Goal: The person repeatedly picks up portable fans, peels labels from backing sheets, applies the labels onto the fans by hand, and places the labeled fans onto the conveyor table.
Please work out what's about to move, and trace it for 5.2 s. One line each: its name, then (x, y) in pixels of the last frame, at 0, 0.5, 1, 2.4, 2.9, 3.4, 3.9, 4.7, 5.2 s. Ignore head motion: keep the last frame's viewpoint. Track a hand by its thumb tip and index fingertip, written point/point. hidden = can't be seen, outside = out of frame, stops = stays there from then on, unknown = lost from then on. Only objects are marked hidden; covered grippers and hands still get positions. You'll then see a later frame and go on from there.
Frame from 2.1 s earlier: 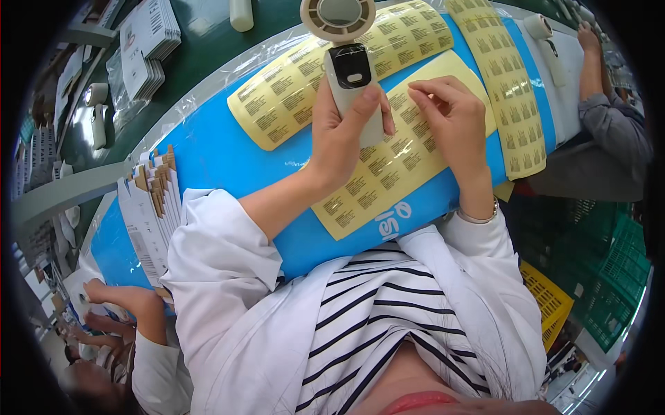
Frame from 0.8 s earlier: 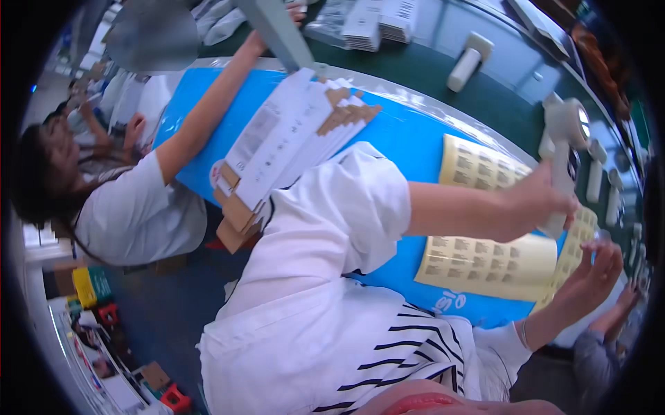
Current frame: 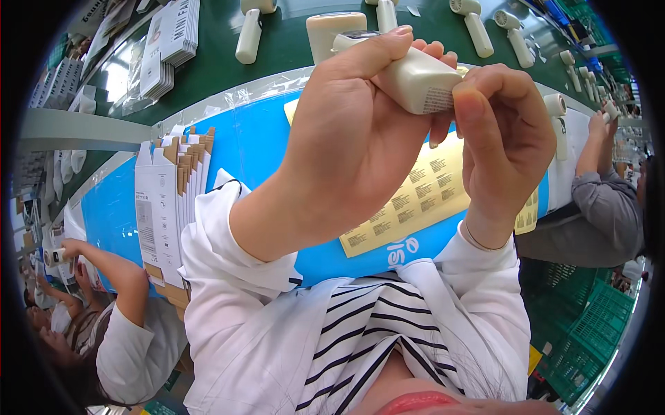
white handheld fan: (390, 62) (378, 61) (357, 12) (172, 56) stops
white handheld fan: (250, 31) (250, 31) (250, 31) (427, 135) (426, 134) (477, 88) (473, 102) (421, 57) (273, 4)
small clear printed label: (439, 99) (432, 93) (417, 53) hidden hidden hidden hidden hidden hidden
small clear printed label: hidden hidden hidden hidden hidden (524, 147) (489, 141) (464, 115) hidden
left hand: (390, 26)/(429, 45) (405, 26)/(416, 37) (392, 2)/(393, 6) (427, 164)/(412, 152) (428, 169)/(411, 154) (477, 85)/(469, 94) (462, 68)/(475, 86) (438, 48)/(455, 58) (277, 17)/(256, 19)
right hand: (468, 101)/(468, 86) (459, 94)/(460, 75) (472, 77)/(515, 53) (442, 162)/(442, 158) (436, 167)/(439, 161) (548, 152)/(541, 133) (513, 139)/(514, 129) (472, 110)/(529, 75) (466, 127)/(488, 99)

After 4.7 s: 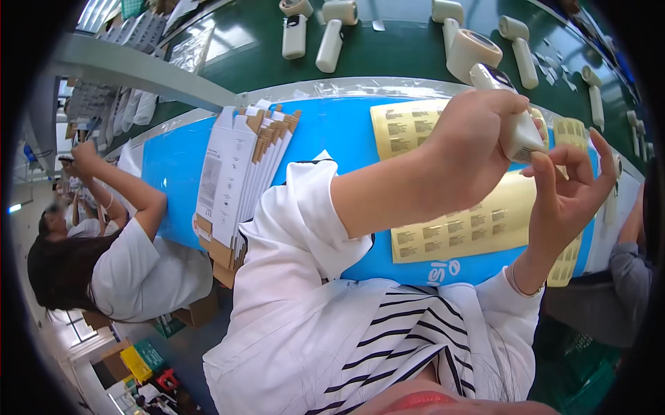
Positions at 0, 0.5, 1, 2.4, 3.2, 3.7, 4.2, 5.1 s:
white handheld fan: (499, 93) (280, 44) stops
white handheld fan: (334, 33) (334, 33) (363, 14) (482, 162) (498, 151) (529, 166) (531, 172) (396, 28)
small clear printed label: hidden hidden hidden (492, 217) (557, 190) (543, 212) (539, 203) hidden
left hand: (514, 87)/(527, 99) (370, 22)/(350, 19) (370, 2)/(372, 14) (493, 181)/(482, 170) (508, 175)/(496, 163) (530, 127)/(538, 141) (539, 141)/(543, 144) (378, 4)/(383, 3)
right hand: (533, 150)/(587, 128) (526, 165)/(550, 143) (539, 186)/(540, 181) (495, 223)/(499, 217) (567, 198)/(567, 193) (559, 219)/(564, 210) (556, 207)/(559, 201) (562, 185)/(587, 170)

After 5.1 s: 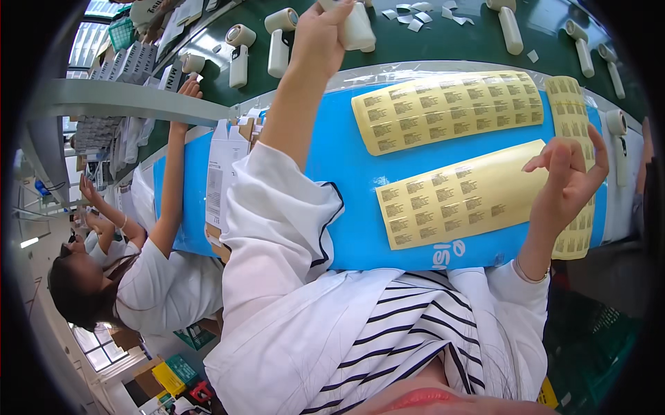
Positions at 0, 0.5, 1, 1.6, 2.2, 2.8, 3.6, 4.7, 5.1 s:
white handheld fan: (351, 19) (318, 40) stops
white handheld fan: (279, 41) (272, 35) (456, 120) (472, 148) (514, 142) (510, 155) (497, 140) (240, 52) (240, 52)
white handheld fan: (353, 33) (353, 33) (353, 33) (353, 33) (353, 33) (353, 33) (353, 33) (247, 44) (321, 24)
small clear printed label: hidden hidden (495, 216) (492, 219) (549, 209) (526, 198) (518, 177) hidden hidden
left hand: outside (282, 48)/(261, 55) (467, 151)/(468, 137) (476, 182)/(467, 164) (513, 119)/(526, 136) (509, 117)/(532, 134) (497, 106)/(523, 121) (254, 56)/(225, 56) (319, 29)/(336, 32)
right hand: (557, 145)/(584, 125) (550, 157)/(565, 139) (503, 210)/(507, 202) (502, 218)/(505, 212) (569, 211)/(564, 201) (542, 201)/(551, 190) (530, 179)/(542, 170) (538, 169)/(559, 154) (503, 180)/(505, 175)

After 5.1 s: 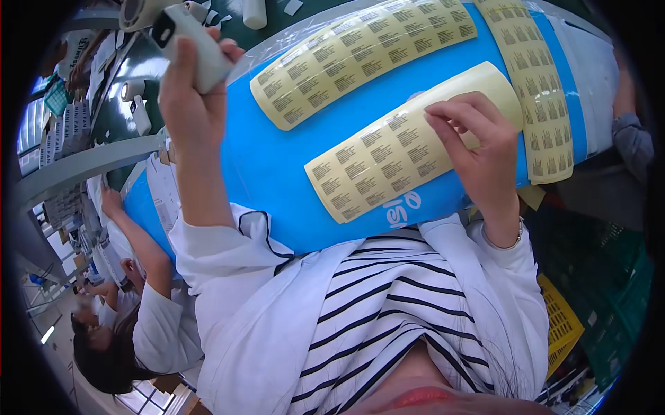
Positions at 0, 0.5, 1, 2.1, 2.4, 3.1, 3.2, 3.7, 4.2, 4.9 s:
white handheld fan: (179, 36) (379, 109) (366, 106) (257, 52) (276, 48) outside (199, 5) (140, 99) stops
white handheld fan: (253, 12) (253, 12) (253, 12) (253, 12) (253, 12) (253, 12) (253, 12) (159, 43) (358, 97) (364, 32)
left hand: (174, 45)/(201, 34) (392, 160)/(386, 141) (391, 149)/(383, 134) outside/(391, 2) outside outside outside/(238, 3) (173, 43)/(173, 56) (365, 131)/(363, 109) (384, 55)/(385, 47)
right hand: (440, 116)/(441, 109) (421, 124)/(414, 116) (423, 122)/(413, 111) (426, 59)/(437, 49) (420, 52)/(432, 43) (445, 38)/outside (436, 56)/(482, 9) (448, 115)/(449, 111) (421, 142)/(419, 140) (506, 72)/(506, 71)

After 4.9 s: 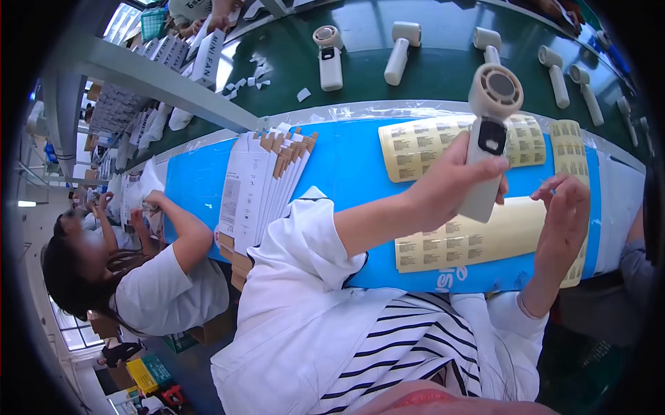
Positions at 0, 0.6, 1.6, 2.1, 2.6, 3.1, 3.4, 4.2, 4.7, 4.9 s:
white handheld fan: (488, 137) (517, 171) (487, 124) (339, 76) stops
white handheld fan: (401, 52) (401, 52) (401, 52) (332, 61) (400, 77) (464, 180) (463, 178) (519, 153) (513, 166) (511, 168)
small clear printed label: hidden (523, 200) (507, 166) hidden hidden hidden hidden hidden hidden hidden
small clear printed label: hidden hidden hidden hidden hidden (472, 234) (471, 236) (545, 203) (531, 201) (527, 198)
left hand: (504, 161)/(497, 153) (508, 129)/(520, 138) (490, 100)/(495, 104) (389, 64)/(365, 48) (426, 97)/(420, 84) (469, 215)/(459, 193) (469, 214)/(456, 193) (524, 137)/(530, 150) (540, 142)/(543, 144) (525, 147)/(545, 147)
right hand: (558, 192)/(559, 191) (538, 202)/(544, 193) (523, 161)/(569, 136) (533, 191)/(562, 168) (531, 205)/(537, 192) (483, 238)/(486, 231) (480, 237)/(483, 231) (566, 210)/(564, 198) (543, 202)/(549, 196) (538, 198)/(546, 192)

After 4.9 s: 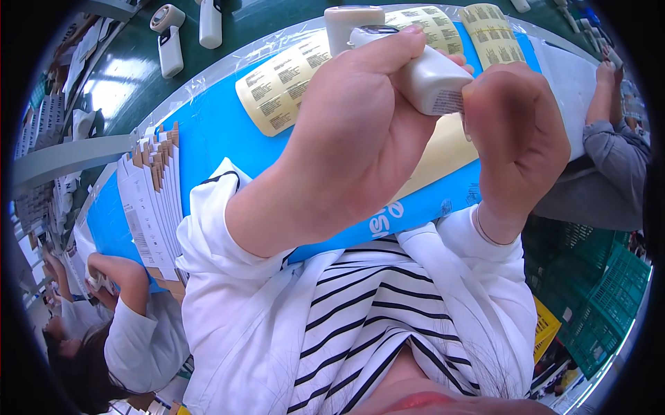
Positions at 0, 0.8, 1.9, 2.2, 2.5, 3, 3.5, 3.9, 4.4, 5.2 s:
white handheld fan: (398, 58) outside (238, 9) stops
white handheld fan: (210, 21) (210, 21) (366, 109) (368, 107) (374, 95) (453, 79) (416, 70) (389, 48) (233, 2) hidden
white handheld fan: outside outside outside outside outside outside outside outside outside (280, 98)
small clear printed label: hidden (404, 182) (404, 182) (402, 181) (463, 136) (517, 163) (483, 136) (445, 105) hidden hidden
left hand: (414, 18)/(458, 20) outside (366, 146)/(368, 136) (368, 141)/(367, 133) (379, 121)/(374, 116) (419, 16)/(474, 43) (403, 31)/(437, 43) (394, 16)/(415, 34) outside/(238, 1) (289, 142)/(309, 124)
right hand: (469, 97)/(480, 87) (480, 100)/(512, 72) (413, 186)/(411, 176) (410, 181)/(409, 170) (470, 136)/(472, 130) (511, 146)/(516, 129) (495, 131)/(503, 116) (462, 94)/(516, 61) (489, 115)/(520, 87) (370, 144)/(367, 137)

